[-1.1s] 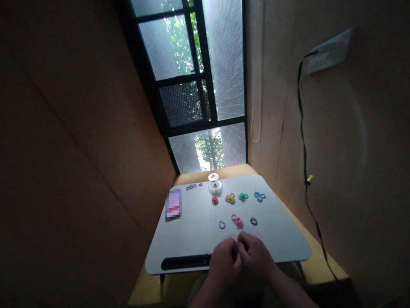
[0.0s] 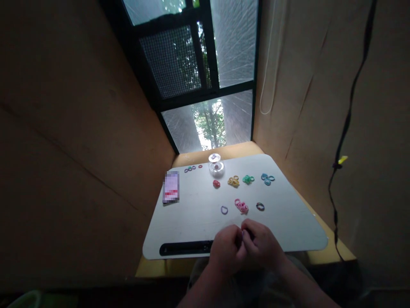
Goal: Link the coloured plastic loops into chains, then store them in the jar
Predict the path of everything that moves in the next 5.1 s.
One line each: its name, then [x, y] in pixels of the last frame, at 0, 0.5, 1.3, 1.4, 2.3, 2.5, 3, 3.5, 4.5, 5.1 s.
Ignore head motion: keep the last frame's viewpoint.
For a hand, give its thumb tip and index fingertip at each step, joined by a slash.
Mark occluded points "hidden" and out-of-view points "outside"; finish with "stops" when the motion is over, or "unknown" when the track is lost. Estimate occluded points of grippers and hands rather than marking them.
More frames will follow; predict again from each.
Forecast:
purple plastic loop: hidden [243, 234] hidden hidden [237, 228] [239, 230] [241, 227] [242, 230] [244, 218] [239, 197]
left hand: [243, 240]/[239, 244] [244, 240]/[240, 246] [244, 239]/[241, 245] [245, 239]/[241, 245] [244, 229]/[237, 233] [244, 230]/[239, 232] [240, 229]/[239, 230] [238, 227]/[236, 228] [239, 231]/[235, 234] [240, 242]/[230, 249]
right hand: [244, 232]/[245, 237] [245, 233]/[246, 239] [247, 234]/[247, 239] [247, 234]/[247, 239] [247, 231]/[246, 233] [246, 229]/[246, 232] [244, 227]/[246, 231] [243, 227]/[246, 230] [244, 221]/[247, 225] [241, 201]/[241, 201]

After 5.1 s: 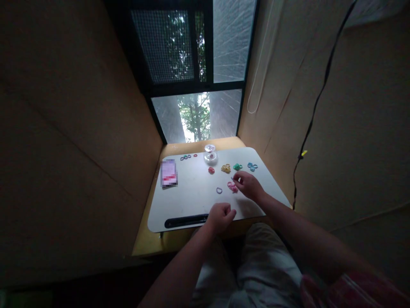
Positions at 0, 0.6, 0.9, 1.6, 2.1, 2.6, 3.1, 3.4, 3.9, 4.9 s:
purple plastic loop: [233, 179] [221, 194] [221, 194] [221, 194] [220, 194] [222, 197] [226, 199] [228, 200] stops
left hand: [234, 211]/[227, 216] [198, 189]/[196, 192] [183, 160]/[184, 158] [184, 161]/[185, 162] [214, 195]/[217, 192] [225, 200]/[226, 197] [226, 203]/[226, 199] [228, 202]/[227, 202] stops
right hand: [235, 181]/[234, 182] [231, 200]/[230, 201] [232, 201]/[233, 205] [233, 202]/[233, 203] [234, 201]/[234, 203] [229, 198]/[230, 200] [230, 200]/[229, 199] [232, 201]/[230, 199] [232, 201]/[230, 199] [233, 202]/[235, 205]

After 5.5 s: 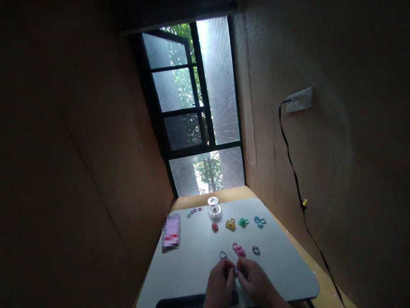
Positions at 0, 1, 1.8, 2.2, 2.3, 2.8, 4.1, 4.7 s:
left hand: [232, 269]/[234, 273] [233, 278]/[237, 277] [233, 270]/[235, 276] [231, 268]/[234, 273] [232, 270]/[234, 274] [233, 275]/[234, 276] [235, 278]/[235, 280] [234, 279]/[235, 280]

